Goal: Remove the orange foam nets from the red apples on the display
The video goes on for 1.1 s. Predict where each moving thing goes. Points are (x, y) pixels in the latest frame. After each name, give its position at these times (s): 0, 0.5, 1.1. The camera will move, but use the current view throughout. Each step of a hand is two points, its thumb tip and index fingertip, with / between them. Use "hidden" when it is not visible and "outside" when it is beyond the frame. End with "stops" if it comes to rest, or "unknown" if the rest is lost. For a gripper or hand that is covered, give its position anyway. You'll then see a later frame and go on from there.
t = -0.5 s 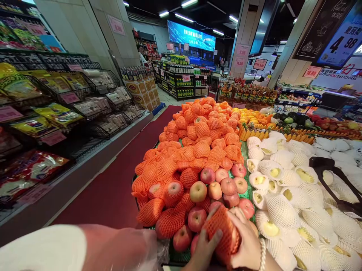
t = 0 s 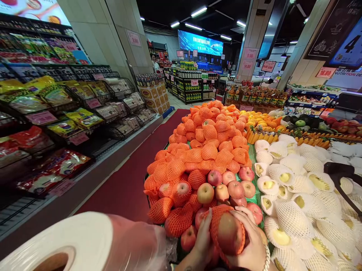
orange foam nets: (219, 233) (221, 248) (220, 246)
red apple: (229, 232) (248, 141) (233, 141)
right hand: (222, 254)/(230, 214) (240, 147)/(250, 138) (229, 144)/(234, 137)

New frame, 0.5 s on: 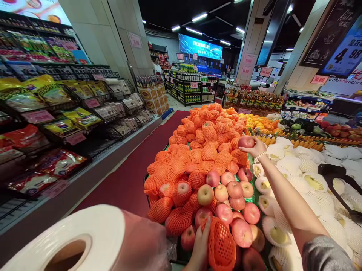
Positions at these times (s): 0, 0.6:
red apple: (246, 142) (232, 142)
right hand: (239, 148)/(249, 140) (228, 146)/(233, 139)

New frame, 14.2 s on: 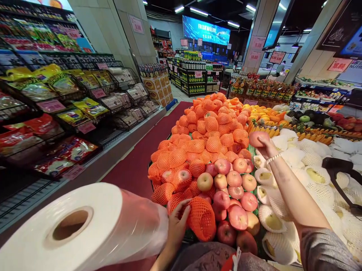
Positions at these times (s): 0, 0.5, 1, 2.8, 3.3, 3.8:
orange foam nets: (202, 218) (200, 219) (199, 221) (226, 198) (211, 197) (199, 215)
red apple: (257, 139) (247, 146) hidden (246, 147) stops
red apple: hidden hidden hidden (205, 206) (215, 221) (254, 198)
left hand: (191, 205)/(191, 202) (189, 206)/(190, 203) (186, 208)/(187, 206) (191, 198)/(201, 202) (201, 201)/(209, 196) (193, 205)/(191, 200)
right hand: (256, 138)/(253, 135) (244, 146)/(251, 144) (226, 138)/(230, 137) (240, 190)/(245, 185) (214, 236)/(214, 203) (246, 204)/(258, 189)

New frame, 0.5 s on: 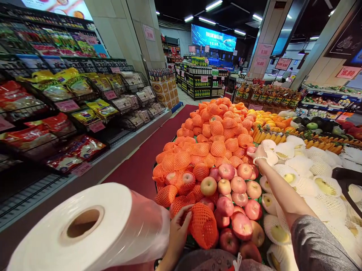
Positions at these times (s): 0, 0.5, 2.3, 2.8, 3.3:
orange foam nets: (203, 225) (202, 227) (231, 205) (215, 203) (203, 221)
red apple: hidden hidden (208, 211) (219, 229) (259, 207)
left hand: (192, 211)/(193, 208) (190, 213)/(190, 210) (195, 203)/(204, 207) (205, 207)/(213, 201) (196, 210)/(194, 205)
right hand: (249, 152)/(256, 149) (230, 143)/(234, 142) (245, 197)/(250, 192) (217, 244)/(218, 209) (251, 212)/(263, 197)

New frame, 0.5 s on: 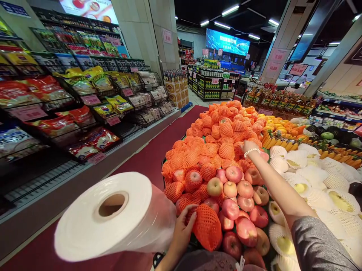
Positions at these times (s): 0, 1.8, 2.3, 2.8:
orange foam nets: (207, 227) (238, 208) (222, 204) (209, 221)
red apple: hidden (215, 212) (226, 231) (266, 214)
left hand: (196, 211)/(196, 209) (203, 202)/(210, 207) (213, 206)/(219, 202) (204, 209)/(200, 204)
right hand: (239, 146)/(243, 146) (254, 202)/(259, 198) (222, 246)/(226, 210) (257, 218)/(271, 204)

